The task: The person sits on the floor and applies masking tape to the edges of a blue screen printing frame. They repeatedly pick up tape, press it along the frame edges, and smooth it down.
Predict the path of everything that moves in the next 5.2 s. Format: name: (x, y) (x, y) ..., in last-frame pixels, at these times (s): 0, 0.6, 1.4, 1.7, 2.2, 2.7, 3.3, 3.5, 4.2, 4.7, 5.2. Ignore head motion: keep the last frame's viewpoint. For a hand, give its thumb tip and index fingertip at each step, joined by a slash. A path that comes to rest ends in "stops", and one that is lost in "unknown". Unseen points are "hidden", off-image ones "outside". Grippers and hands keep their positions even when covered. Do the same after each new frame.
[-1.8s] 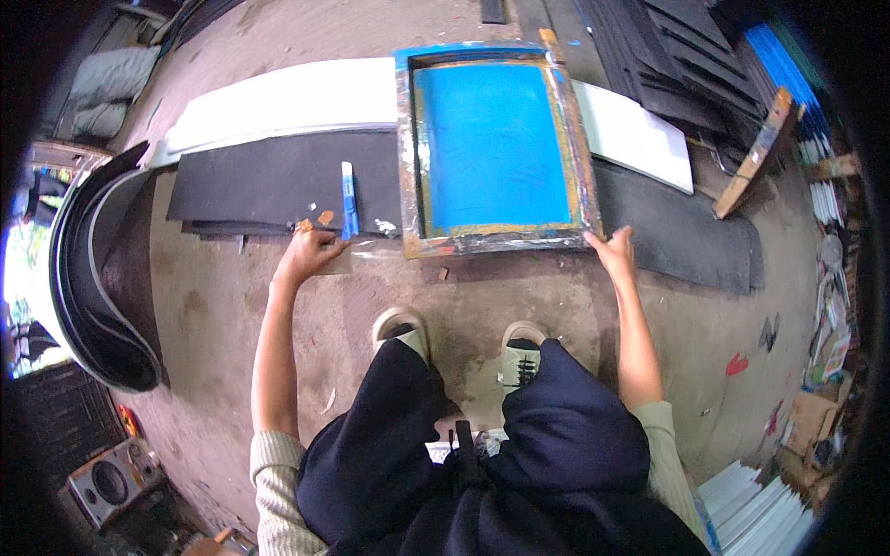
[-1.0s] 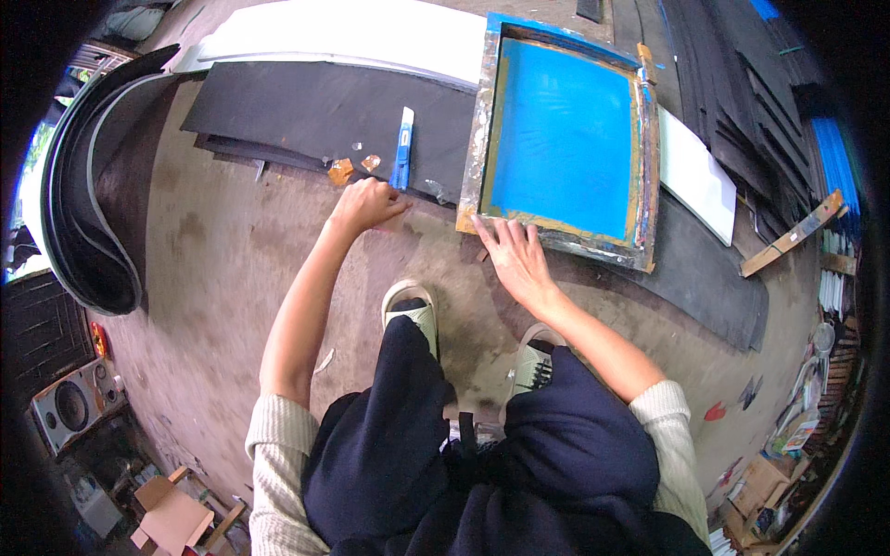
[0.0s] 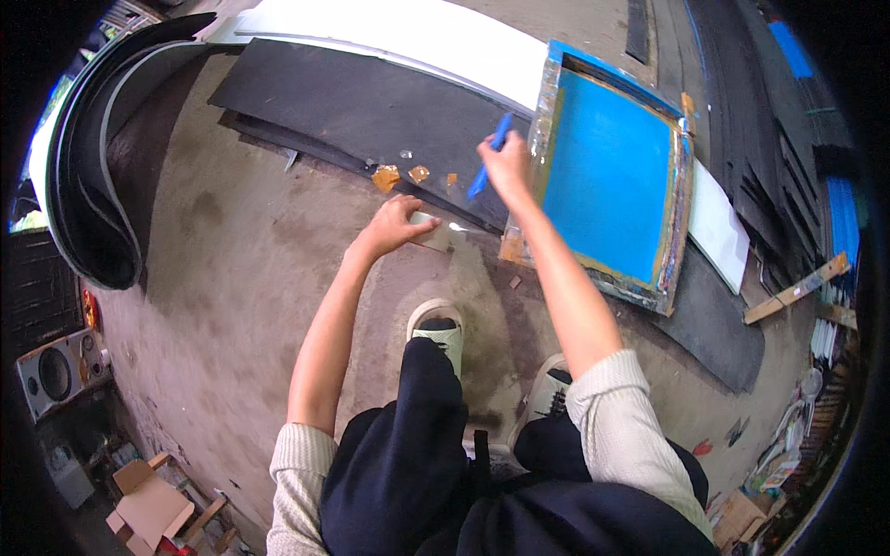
roll of clear tape: (414, 229) (418, 224) (410, 241) (390, 170) (426, 157) stops
blue utility knife: (489, 156) (518, 301) (551, 265) (501, 211) (480, 178) stops
left hand: (439, 222)/(415, 219) (435, 216)/(417, 206) (424, 227)/(412, 221) (398, 182)/(389, 163) (440, 187)/(440, 166) (521, 242)/(522, 233) (519, 242)/(520, 231) (519, 247)/(523, 237) (522, 230)/(521, 222) (518, 231)/(520, 224) (515, 233)/(516, 228)
right hand: (482, 144)/(495, 145) (516, 276)/(521, 281) (548, 245)/(557, 248) (489, 189)/(499, 197) (537, 199)/(538, 191) (658, 297)/(657, 283) (654, 291)/(658, 287) (658, 300)/(663, 296) (660, 283)/(662, 281) (649, 283)/(653, 281) (651, 282)/(651, 277)

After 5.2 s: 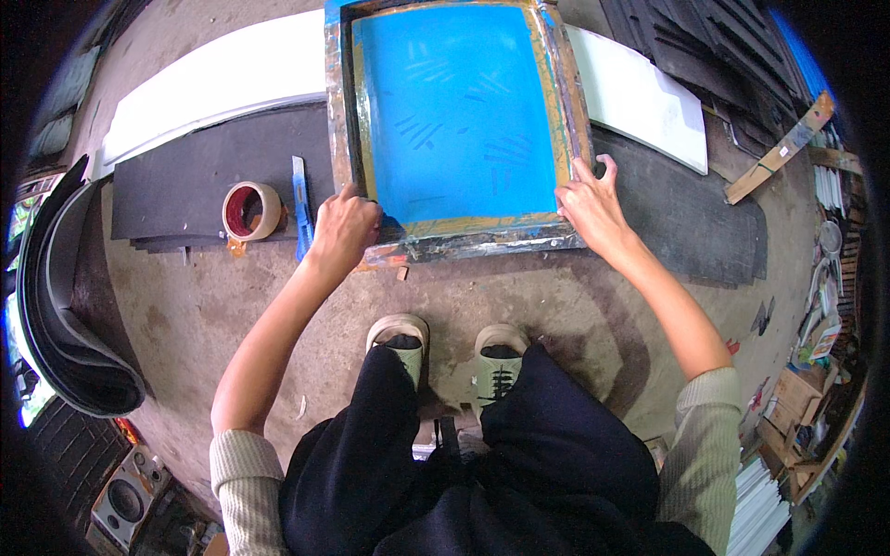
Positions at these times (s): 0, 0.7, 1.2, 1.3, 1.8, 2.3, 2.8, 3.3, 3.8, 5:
blue screen printing frame: (455, 118) (454, 118) (453, 114) (463, 115) (467, 103) (469, 103) (464, 107) (459, 111) (445, 113) (445, 82)
left hand: (370, 230)/(368, 226) (371, 226)/(371, 221) (364, 217)/(368, 194) (376, 216)/(378, 196) (518, 225)/(554, 223) (528, 230)/(562, 234) (527, 207)/(566, 217) (351, 215)/(364, 175) (346, 232)/(340, 199) (407, 262)/(398, 240)
right hand: (569, 207)/(567, 201) (565, 204)/(561, 184) (565, 194)/(562, 160) (578, 178)/(588, 144) stops

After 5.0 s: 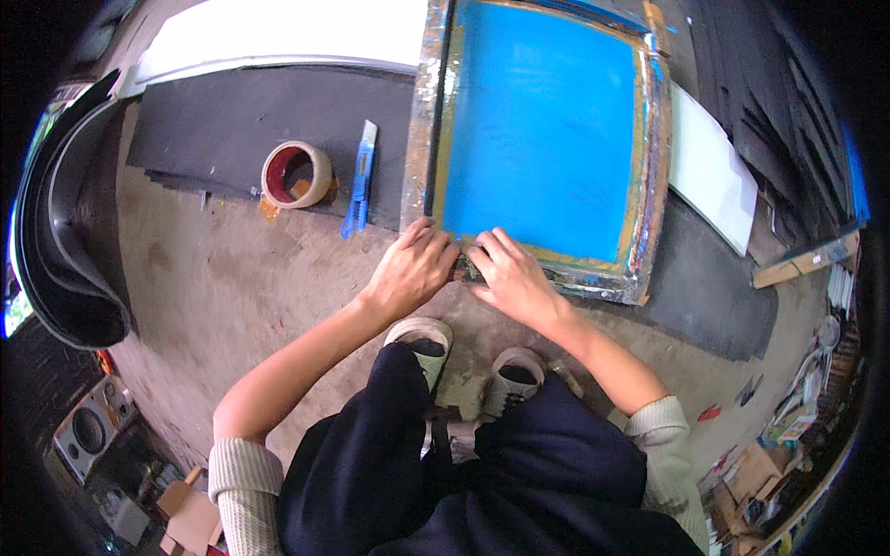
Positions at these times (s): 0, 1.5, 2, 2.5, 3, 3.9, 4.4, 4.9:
roll of clear tape: (296, 175) (293, 177) (307, 228) (400, 322) (426, 275) (304, 219) (322, 217) (321, 215)
left hand: (455, 273)/(451, 248) (331, 203)/(313, 172) (300, 277)/(321, 260) (340, 342)/(351, 314) (370, 286)/(384, 261) (339, 211)/(315, 214) (336, 199)/(316, 203) (330, 196)/(310, 205)
right hand: (473, 288)/(471, 252) (411, 178)/(400, 136) (383, 163)/(323, 136) (490, 298)/(444, 272) (502, 256)/(488, 233) (645, 253)/(670, 256) (620, 231)/(644, 232) (619, 228)/(645, 233)

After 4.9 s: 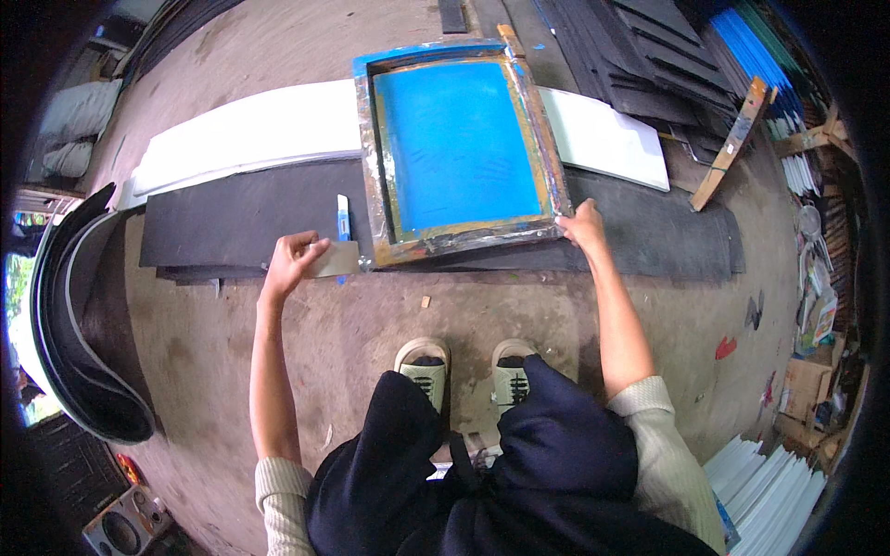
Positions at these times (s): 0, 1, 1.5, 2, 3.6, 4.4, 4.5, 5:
roll of clear tape: (324, 259) (354, 264) (360, 258) (356, 257) (352, 264) (318, 292) (312, 294) (302, 243)
blue utility knife: (343, 229) (343, 229) (343, 229) (343, 229) (415, 298) (418, 261) (414, 263) (342, 234)
left hand: (329, 241)/(314, 255) (372, 247)/(349, 252) (380, 249)/(357, 250) (381, 250)/(357, 245) (359, 242)/(339, 261) (326, 270)/(310, 286) (318, 271)/(302, 286) (321, 260)/(309, 249)
right hand: (557, 217)/(580, 212) (563, 222)/(585, 234) (564, 222)/(588, 229) (563, 213)/(586, 214) (402, 268)/(417, 266) (403, 241)/(416, 237) (397, 241)/(411, 239) (362, 213)/(365, 202)

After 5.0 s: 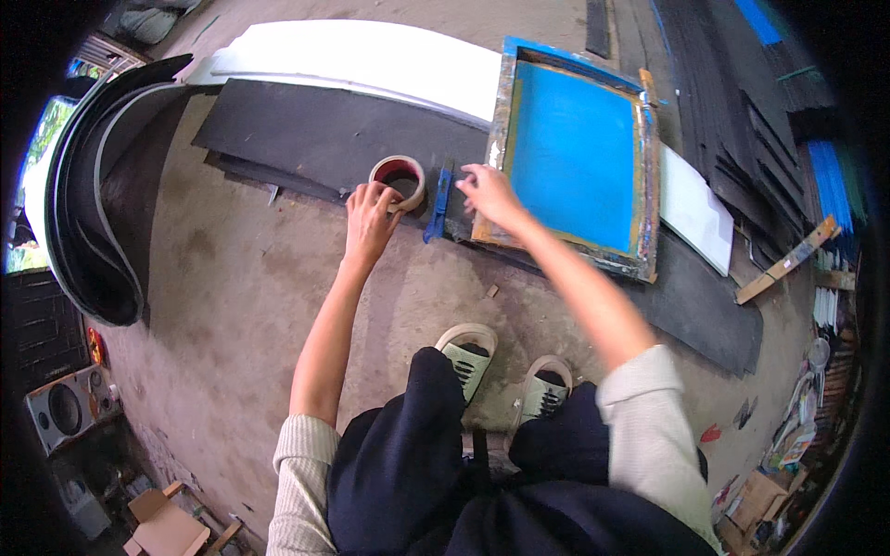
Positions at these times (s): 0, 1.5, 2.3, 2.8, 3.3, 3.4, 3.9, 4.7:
strip of clear tape: hidden (573, 237) (573, 216) (591, 205) (632, 207) (631, 209) (582, 224) (568, 234)
left hand: (410, 208)/(405, 192) (491, 191)/(481, 201) (466, 187)/(457, 192) (470, 196)/(461, 201) (494, 206)/(510, 209) (492, 205)/(501, 210) (475, 170)/(472, 187) (496, 195)/(473, 201)
right hand: (469, 180)/(474, 171) (626, 274)/(629, 269) (661, 252)/(658, 251) (702, 241)/(701, 239) (746, 241)/(746, 241) (736, 245)/(735, 244) (675, 232)/(670, 237) (638, 248)/(643, 257)

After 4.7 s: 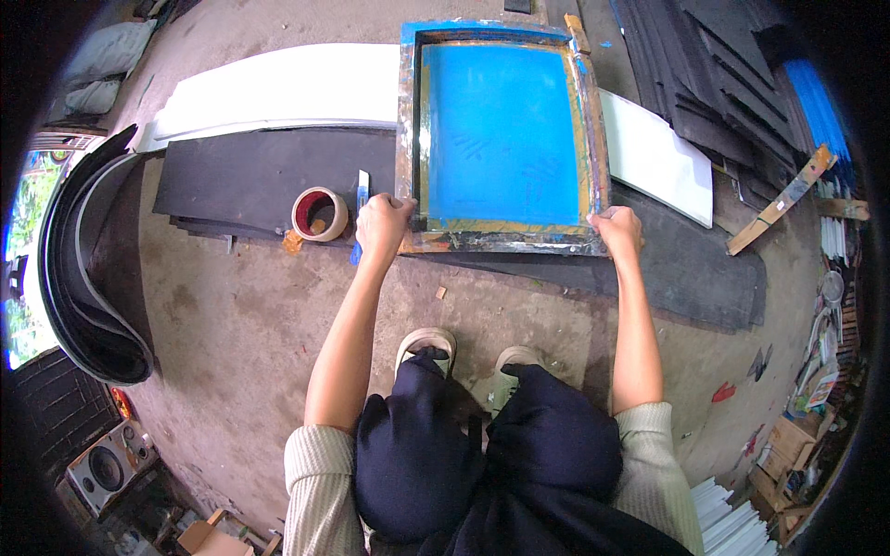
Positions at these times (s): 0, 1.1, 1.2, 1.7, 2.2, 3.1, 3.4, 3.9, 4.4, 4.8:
strip of clear tape: (503, 222) (504, 227) (506, 227) (502, 229) (508, 242) (508, 237) (506, 239) stops
left hand: (415, 202)/(396, 213) (411, 215)/(404, 210) (411, 213)/(406, 209) (415, 227)/(394, 218) (451, 256)/(452, 195) (429, 250)/(440, 207) (412, 243)/(419, 225) (405, 252)/(418, 241) (399, 268)/(424, 245) (444, 265)/(455, 225)
right hand: (591, 219)/(599, 227) (598, 216)/(594, 213) (598, 215)/(594, 212) (595, 216)/(594, 210) (491, 251)/(499, 229) (586, 256)/(582, 222) (591, 242)/(586, 232) (597, 252)/(587, 242) (598, 262)/(583, 245) (520, 260)/(506, 233)

